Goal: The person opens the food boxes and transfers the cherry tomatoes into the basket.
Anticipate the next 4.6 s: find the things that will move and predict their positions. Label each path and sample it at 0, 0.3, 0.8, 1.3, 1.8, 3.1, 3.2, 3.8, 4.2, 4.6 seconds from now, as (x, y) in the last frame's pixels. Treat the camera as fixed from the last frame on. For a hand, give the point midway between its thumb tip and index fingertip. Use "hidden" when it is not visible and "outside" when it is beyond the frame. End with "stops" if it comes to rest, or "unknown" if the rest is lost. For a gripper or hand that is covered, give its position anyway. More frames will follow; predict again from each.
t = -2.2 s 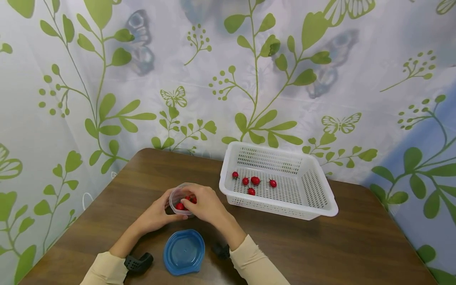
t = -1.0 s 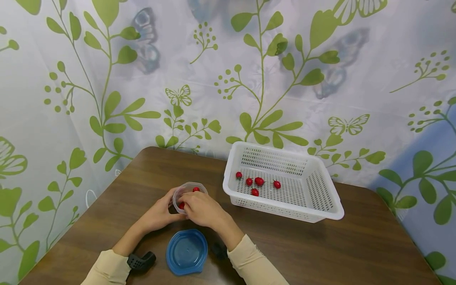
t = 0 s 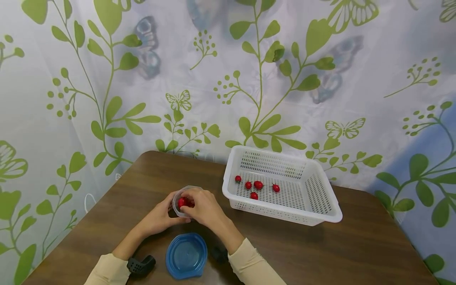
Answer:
red cherry tomato: (182, 202) (181, 201) (181, 204) (183, 205) (192, 195) (236, 173) (241, 172) (250, 172) (260, 197) (260, 197)
right hand: (183, 204) (183, 202) (181, 206) (180, 206) (189, 195) (229, 171) (234, 170) (244, 169) (242, 170) (228, 173)

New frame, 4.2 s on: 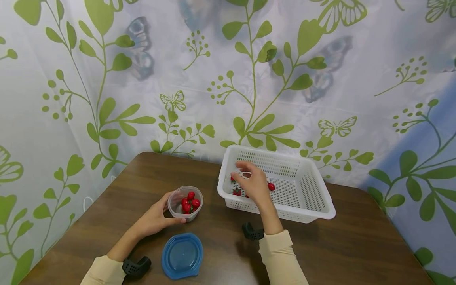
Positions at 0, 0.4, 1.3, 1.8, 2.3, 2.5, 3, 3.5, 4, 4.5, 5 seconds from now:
right hand: (237, 170) (223, 173) (192, 191) (190, 196) (187, 202) (185, 204) (182, 205) stops

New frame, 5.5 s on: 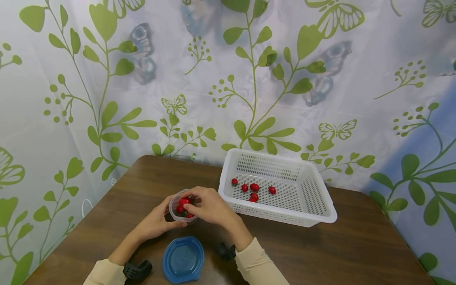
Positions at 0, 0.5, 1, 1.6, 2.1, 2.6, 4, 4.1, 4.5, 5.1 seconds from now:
red cherry tomato: (184, 202) (189, 190) (201, 181) (225, 172) (237, 174) (237, 175) (239, 193) stops
right hand: (185, 203) (191, 192) (203, 182) (227, 173) (239, 173) (239, 175) (194, 193) (191, 196) (187, 202) (187, 206)

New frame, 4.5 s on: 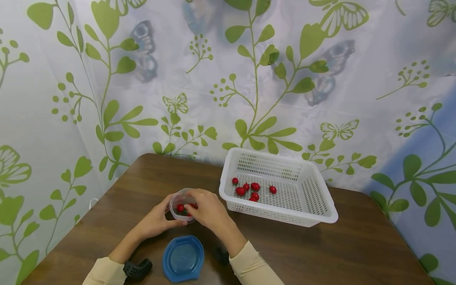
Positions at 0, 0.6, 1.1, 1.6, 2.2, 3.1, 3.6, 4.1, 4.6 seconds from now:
red cherry tomato: (190, 207) (190, 206) (190, 206) (190, 207) (189, 202) (195, 188) (208, 177) (226, 169) (245, 165)
right hand: (188, 202) (188, 205) (190, 209) (188, 207) (187, 202) (195, 190) (209, 179) (228, 170) (248, 166)

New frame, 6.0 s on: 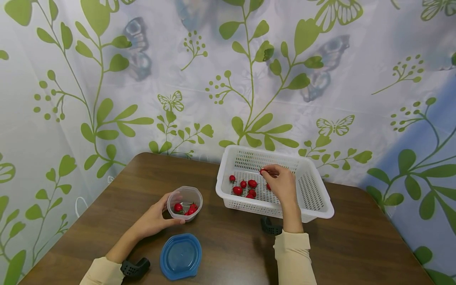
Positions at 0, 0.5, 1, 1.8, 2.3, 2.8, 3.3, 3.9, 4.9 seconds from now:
red cherry tomato: (262, 171) (269, 193) stops
right hand: (266, 171) (266, 170) (253, 169) (222, 176) (200, 188) (186, 198) (178, 206) stops

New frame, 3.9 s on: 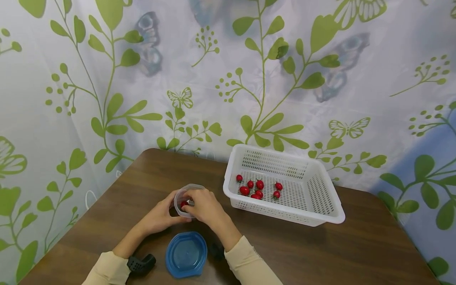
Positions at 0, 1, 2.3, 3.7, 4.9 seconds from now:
red cherry tomato: (185, 204) (184, 204) (198, 182) (262, 162) (270, 194)
right hand: (184, 204) (185, 207) (199, 185) (265, 164) (273, 171)

